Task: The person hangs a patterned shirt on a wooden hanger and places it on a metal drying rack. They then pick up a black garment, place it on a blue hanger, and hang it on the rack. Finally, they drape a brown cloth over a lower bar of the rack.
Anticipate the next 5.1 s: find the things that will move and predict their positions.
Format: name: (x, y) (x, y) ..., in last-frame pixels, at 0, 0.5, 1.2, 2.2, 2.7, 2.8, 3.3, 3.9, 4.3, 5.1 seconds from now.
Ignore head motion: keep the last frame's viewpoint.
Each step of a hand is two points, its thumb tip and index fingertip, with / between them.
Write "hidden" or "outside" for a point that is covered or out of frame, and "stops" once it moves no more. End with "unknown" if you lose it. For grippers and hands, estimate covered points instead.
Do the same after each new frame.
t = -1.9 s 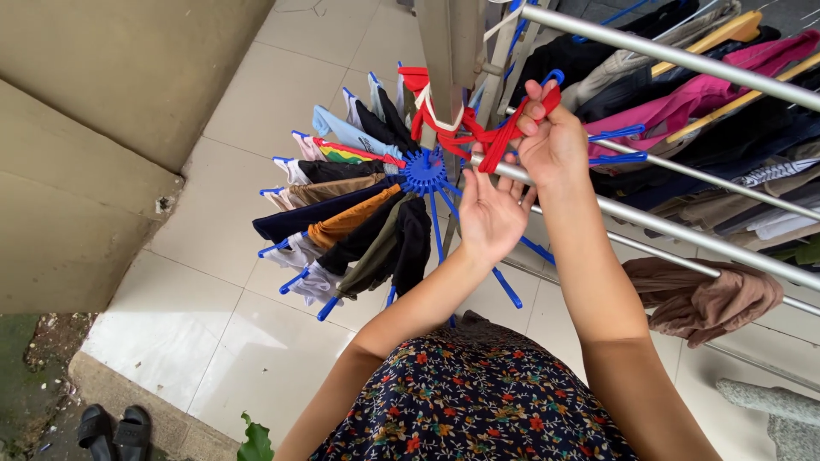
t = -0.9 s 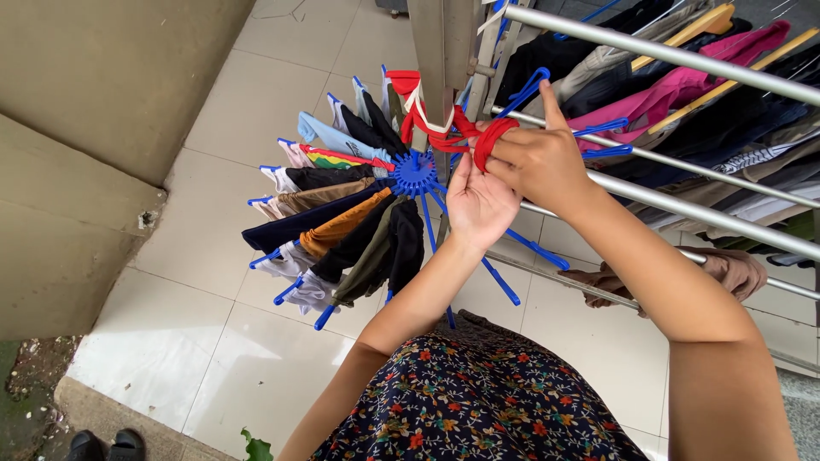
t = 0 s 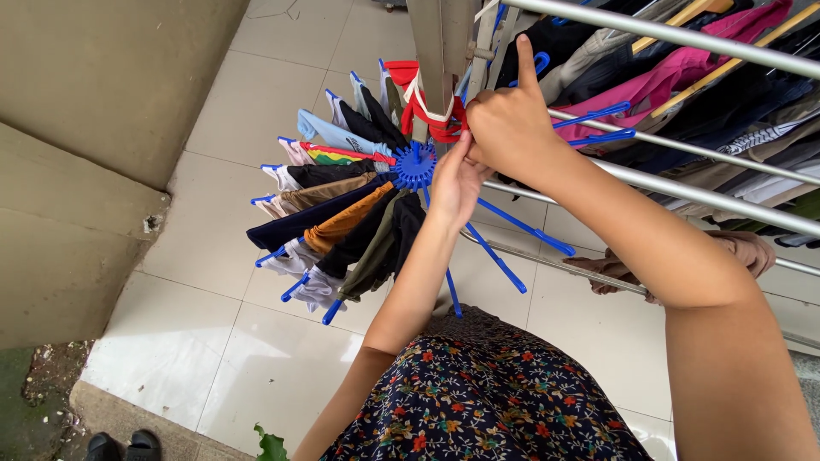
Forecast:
red fabric strap: (454, 125) (458, 118) (460, 122) (473, 117) (476, 117) (477, 117) (477, 120) (479, 128) (481, 133) (475, 129)
left hand: (465, 135)/(478, 144) (463, 136)/(465, 132) (471, 135)/(477, 130) (472, 139)/(471, 125) (471, 136)/(475, 121) (472, 137)/(474, 121) (473, 145)/(478, 127) (495, 149)/(477, 128) (494, 147)/(477, 127) (492, 157)/(469, 135)
right hand: (480, 133)/(492, 131) (464, 135)/(488, 129) (471, 142)/(482, 122) (475, 134)/(482, 122) (510, 103)/(491, 84) (510, 101)/(489, 85) (502, 111)/(477, 103) (506, 126)/(490, 114) (520, 152)/(512, 140) (502, 154)/(528, 152)

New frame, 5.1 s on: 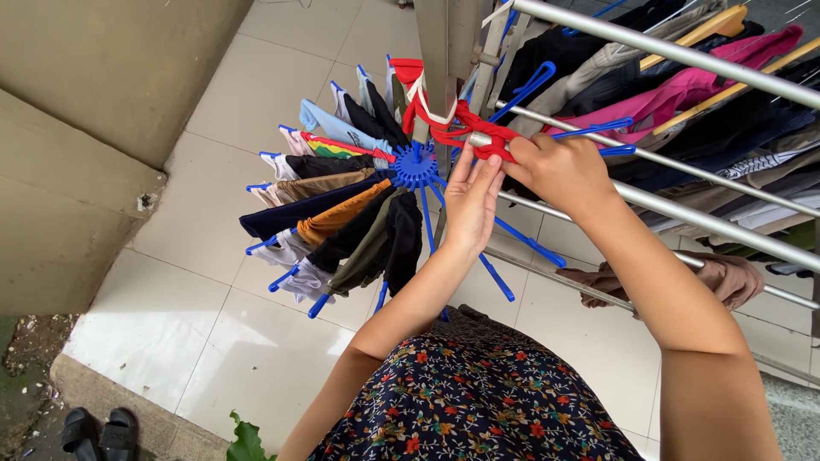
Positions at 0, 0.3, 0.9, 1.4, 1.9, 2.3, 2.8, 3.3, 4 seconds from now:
left hand: (494, 160)/(473, 137) (492, 161)/(481, 138) (489, 142)/(493, 147) (486, 133)/(494, 152) (483, 136)/(489, 153) (487, 135)/(495, 144) (483, 135)/(492, 139) (481, 170)/(478, 142) (476, 158)/(456, 146)
right hand: (504, 158)/(530, 158) (510, 155)/(537, 162) (516, 156)/(531, 169) (503, 170)/(522, 186) (498, 181)/(528, 191) (529, 123)/(521, 150) (523, 149)/(499, 151) (515, 156)/(515, 154) (502, 163)/(524, 184)

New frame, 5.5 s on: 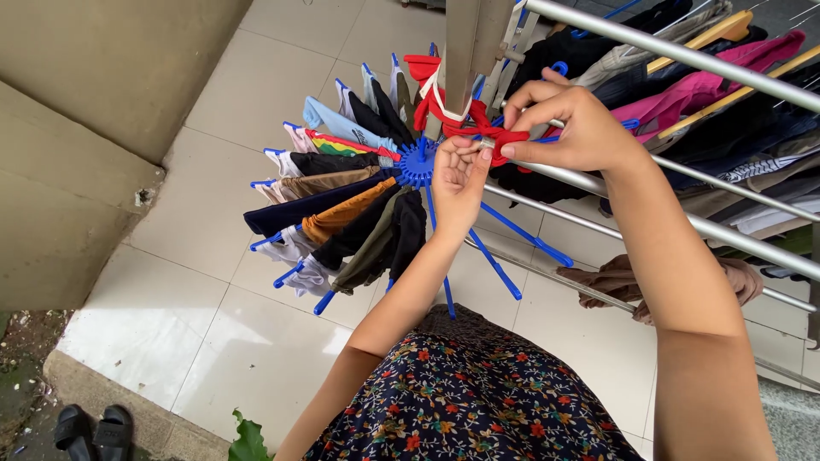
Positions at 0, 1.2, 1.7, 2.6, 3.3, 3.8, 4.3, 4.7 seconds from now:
left hand: (486, 155)/(471, 146) (503, 159)/(504, 140) (500, 150)/(503, 139) (500, 146)/(504, 137) (501, 143)/(502, 134) (497, 149)/(499, 142) (500, 145)/(495, 130) (478, 167)/(472, 152)
right hand: (504, 157)/(510, 151) (534, 158)/(530, 166) (528, 163)/(533, 168) (520, 134)/(499, 115) (530, 125)/(518, 114) (493, 115)/(508, 122) (511, 112)/(517, 121) (501, 139)/(533, 162)

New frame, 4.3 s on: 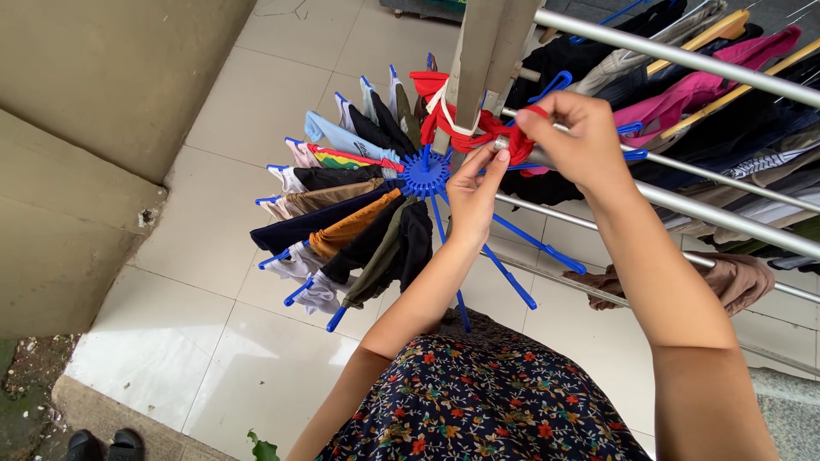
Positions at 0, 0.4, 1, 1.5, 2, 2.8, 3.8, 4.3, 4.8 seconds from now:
left hand: (509, 153)/(503, 138) (487, 176)/(481, 162) (491, 172)/(499, 167) (498, 168)/(500, 155) (502, 148)/(506, 151) (503, 155)/(503, 156) (501, 161)/(499, 145) (504, 154)/(501, 140) (499, 159)/(512, 153)
right hand: (518, 120)/(525, 129) (509, 147)/(543, 169) (515, 138)/(546, 159) (512, 133)/(545, 153) (516, 162)/(552, 176) (536, 144)/(566, 163) (522, 159)/(507, 147) (522, 172)/(533, 177) (516, 165)/(563, 184)

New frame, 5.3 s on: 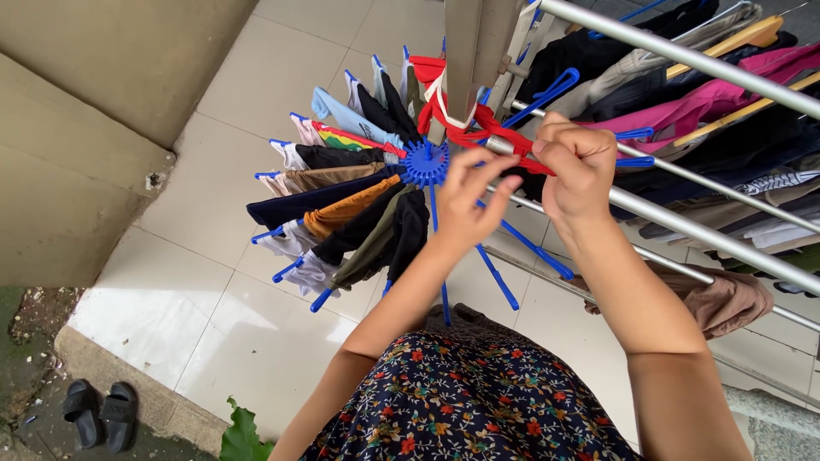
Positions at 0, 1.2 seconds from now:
left hand: (513, 175)/(507, 152) (500, 202)/(515, 213)
right hand: (529, 146)/(572, 176) (521, 143)/(539, 187)

